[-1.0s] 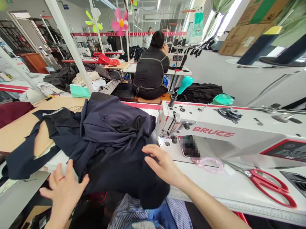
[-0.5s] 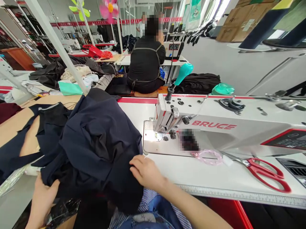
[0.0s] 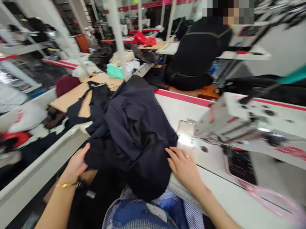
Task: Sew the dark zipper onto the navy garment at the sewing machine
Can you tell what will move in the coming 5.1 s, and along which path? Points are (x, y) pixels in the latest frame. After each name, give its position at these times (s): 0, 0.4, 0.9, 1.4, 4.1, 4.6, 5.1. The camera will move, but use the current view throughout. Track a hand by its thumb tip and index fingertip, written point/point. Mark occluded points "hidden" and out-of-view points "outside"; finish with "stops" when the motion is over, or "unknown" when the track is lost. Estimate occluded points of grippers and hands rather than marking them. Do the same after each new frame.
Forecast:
navy garment: (134, 137) (130, 137) (131, 138) (129, 135) (124, 115) (140, 120) (139, 115)
left hand: (93, 146)/(98, 142) (71, 148)/(91, 138) (73, 152)/(93, 138) unknown
right hand: (169, 158)/(166, 149) (168, 158)/(166, 149) (168, 158)/(166, 150) (169, 158)/(166, 149) (172, 143)/(166, 149) (179, 153)/(174, 147) (168, 143)/(166, 146)

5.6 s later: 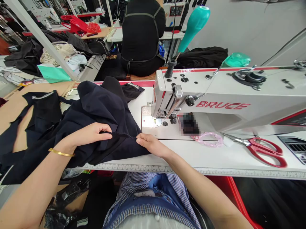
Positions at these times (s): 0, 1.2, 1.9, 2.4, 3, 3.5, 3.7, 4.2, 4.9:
navy garment: (88, 124) (92, 135) (94, 134) (96, 133) (95, 131) (106, 125) (100, 131) (109, 128) (109, 130)
left hand: (113, 135)/(108, 138) (137, 141)/(138, 135) (143, 160)/(141, 156) (141, 159)/(137, 164) (138, 156)/(136, 153) (132, 143)/(133, 147) (146, 141)/(147, 145) (151, 149)/(149, 147) (151, 146)/(146, 144)
right hand: (136, 139)/(139, 145) (147, 161)/(149, 162) (152, 164)/(155, 165) (149, 162)/(151, 160) (145, 156)/(140, 157) (166, 152)/(160, 153) (164, 151)/(163, 156) (181, 153)/(177, 156) (260, 149)/(261, 146)

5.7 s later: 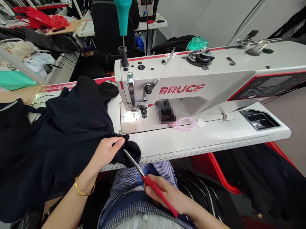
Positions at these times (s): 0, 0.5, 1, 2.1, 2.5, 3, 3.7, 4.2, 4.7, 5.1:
red-handled scissors: (148, 181) (147, 172) (146, 172) (150, 146) (145, 174) (143, 173) stops
right hand: (144, 188)/(151, 196) (142, 178)/(150, 186) (141, 176)/(149, 183) (144, 156)/(148, 155) (142, 181)/(148, 190) (141, 180)/(148, 186) (139, 178)/(145, 187) (140, 179)/(147, 186) (140, 178)/(147, 185) (140, 180)/(145, 189)

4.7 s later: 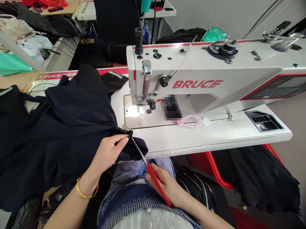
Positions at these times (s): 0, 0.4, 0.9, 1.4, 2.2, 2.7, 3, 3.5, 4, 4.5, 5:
navy garment: (67, 130) (66, 131) (66, 134) (66, 130) (72, 133) stops
red-handled scissors: (150, 169) (150, 170) (163, 153) (139, 135) (139, 150) (148, 145) (138, 154) (142, 146) (142, 144) (142, 142) (141, 144)
left hand: (128, 138)/(129, 135) (127, 138)/(129, 136) (118, 141)/(122, 138) (118, 142)/(124, 147) (129, 156)/(128, 158) (124, 159)/(125, 162) (125, 158)/(126, 161) (126, 160)/(127, 160) (126, 154)/(123, 162) (126, 154)/(124, 161) (127, 154)/(123, 165)
right hand: (145, 173)/(153, 180) (146, 175)/(151, 184) (150, 163)/(153, 154) (139, 143)/(142, 140) (138, 158)/(137, 154) (138, 157)/(140, 155) (133, 162)/(136, 155) (133, 157)/(135, 154) (131, 157)/(136, 151) (133, 154)/(135, 151) (133, 155)/(137, 151)

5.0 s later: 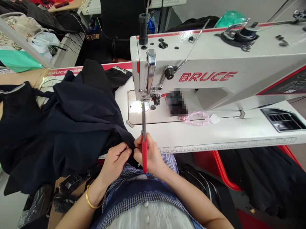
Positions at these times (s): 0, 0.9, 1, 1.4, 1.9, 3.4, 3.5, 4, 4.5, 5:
red-handled scissors: (144, 140) (150, 133) (149, 134) (149, 135) (165, 178) (159, 176) (159, 176) (167, 165) (136, 142) (145, 134)
left hand: (130, 149)/(126, 159) (129, 147)/(131, 148) (132, 148)/(131, 149) (133, 147)/(133, 150) (134, 145)/(134, 149) (134, 145)/(135, 148) (134, 145)/(135, 149) (135, 147)/(135, 151) (132, 151)/(134, 153) (131, 146)/(131, 148)
right hand: (136, 150)/(140, 146) (137, 145)/(142, 141) (137, 146)/(141, 141) (139, 145)/(143, 142) (161, 186)/(164, 192) (154, 180)/(157, 186) (153, 179)/(157, 185) (153, 171)/(159, 166) (139, 153)/(140, 145) (140, 144)/(143, 140)

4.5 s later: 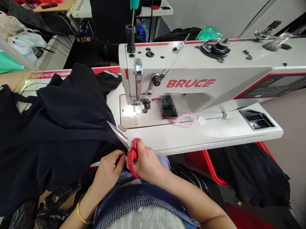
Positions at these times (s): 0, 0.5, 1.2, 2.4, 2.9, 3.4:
navy garment: (65, 134) (61, 133) (86, 120) hidden (47, 140) (52, 131)
red-handled scissors: (128, 146) (136, 138) (196, 137) (219, 118) stops
left hand: (124, 156)/(127, 159) (123, 151)/(123, 154) (118, 153)/(118, 153) unknown
right hand: (131, 158)/(132, 150) (132, 149)/(135, 144) (195, 141)/(195, 140) unknown

